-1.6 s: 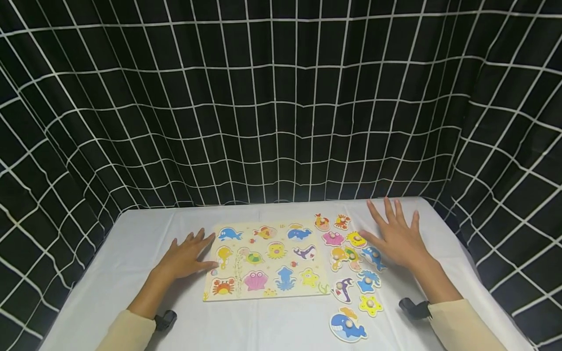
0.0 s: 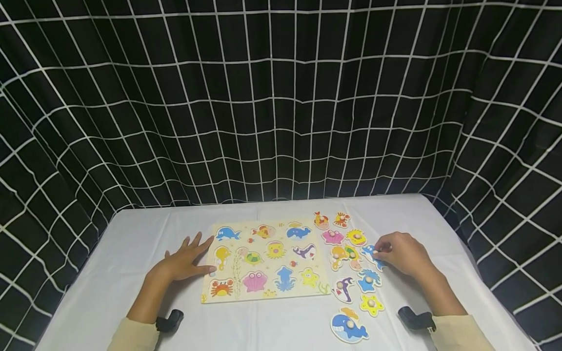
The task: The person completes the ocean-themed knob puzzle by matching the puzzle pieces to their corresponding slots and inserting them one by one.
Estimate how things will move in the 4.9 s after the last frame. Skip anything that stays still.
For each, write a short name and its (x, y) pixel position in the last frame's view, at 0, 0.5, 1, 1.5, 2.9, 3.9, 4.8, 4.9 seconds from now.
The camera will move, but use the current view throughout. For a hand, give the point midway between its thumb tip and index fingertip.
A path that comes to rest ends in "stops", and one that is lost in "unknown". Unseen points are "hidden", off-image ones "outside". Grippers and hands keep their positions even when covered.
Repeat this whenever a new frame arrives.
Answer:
blue dolphin puzzle piece: (373, 254) (374, 255) (376, 254) (372, 249) (314, 238) (268, 236) (242, 234) (240, 234)
right hand: (378, 247) (378, 246) (379, 245) (377, 241) (323, 230) (280, 227) (258, 225) (255, 225)

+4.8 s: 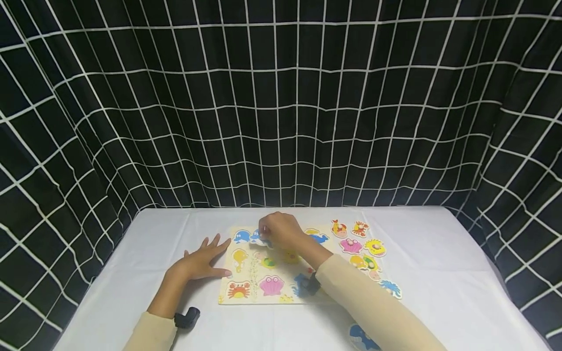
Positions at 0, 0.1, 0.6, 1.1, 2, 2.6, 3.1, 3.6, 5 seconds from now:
blue dolphin puzzle piece: (260, 238) (258, 238) (246, 237) stops
right hand: (275, 229) (272, 229) (263, 228) (262, 227) (259, 228) (264, 218) (289, 216) (313, 225) (383, 271)

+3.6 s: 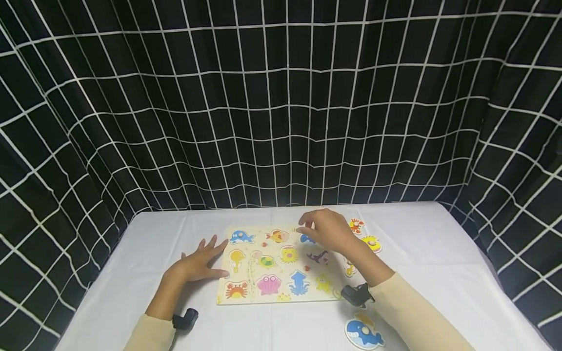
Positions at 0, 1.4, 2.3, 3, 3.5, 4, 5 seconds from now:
blue squid puzzle piece: (384, 287) (384, 287) (388, 288) (394, 287) (378, 279) (351, 272) (313, 270)
right hand: (308, 223) (378, 267) (390, 278) (392, 278) (378, 267) (354, 263) (321, 262)

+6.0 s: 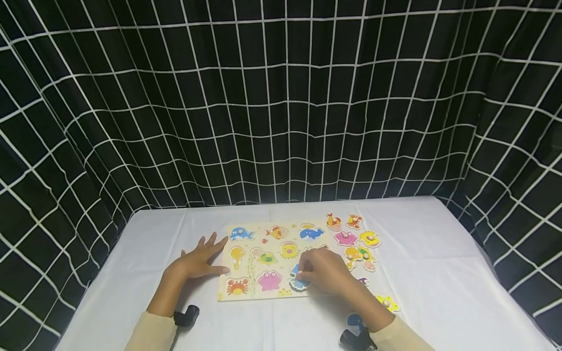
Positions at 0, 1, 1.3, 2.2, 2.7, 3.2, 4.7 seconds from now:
blue whale puzzle piece: (360, 323) (360, 323) (360, 323) (360, 323) (360, 323) (364, 325) (335, 311)
right hand: (310, 266) (307, 267) (308, 268) (340, 258) (359, 280) (368, 308) (339, 296)

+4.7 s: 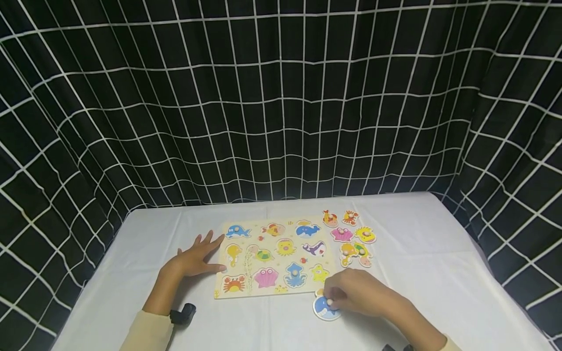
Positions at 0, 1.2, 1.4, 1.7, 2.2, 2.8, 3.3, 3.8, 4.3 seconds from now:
blue whale puzzle piece: (330, 307) (329, 309) (327, 305) (326, 296) (326, 287) (325, 274) (319, 254) (314, 239) (308, 229)
right hand: (335, 292) (333, 295) (333, 290) (333, 281) (334, 274) (333, 263) (327, 247) (323, 232) (317, 222)

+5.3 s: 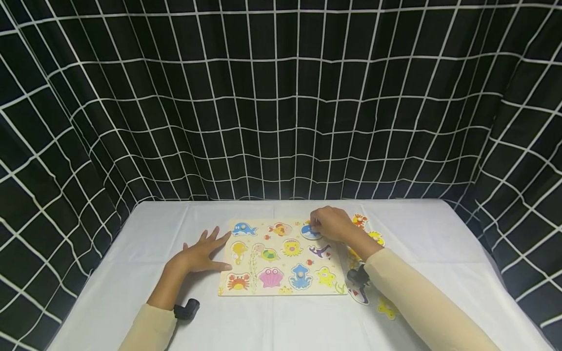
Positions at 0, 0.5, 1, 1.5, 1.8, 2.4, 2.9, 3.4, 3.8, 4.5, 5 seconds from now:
yellow starfish puzzle piece: (387, 309) (387, 309) (387, 309) (387, 309) (387, 309) (387, 309) (390, 306) (389, 305) (389, 299) (383, 292) (358, 281)
right hand: (321, 224) (322, 224) (324, 222) (337, 222) (348, 231) (374, 267) (390, 288) (392, 290) (393, 287) (388, 282) (365, 275)

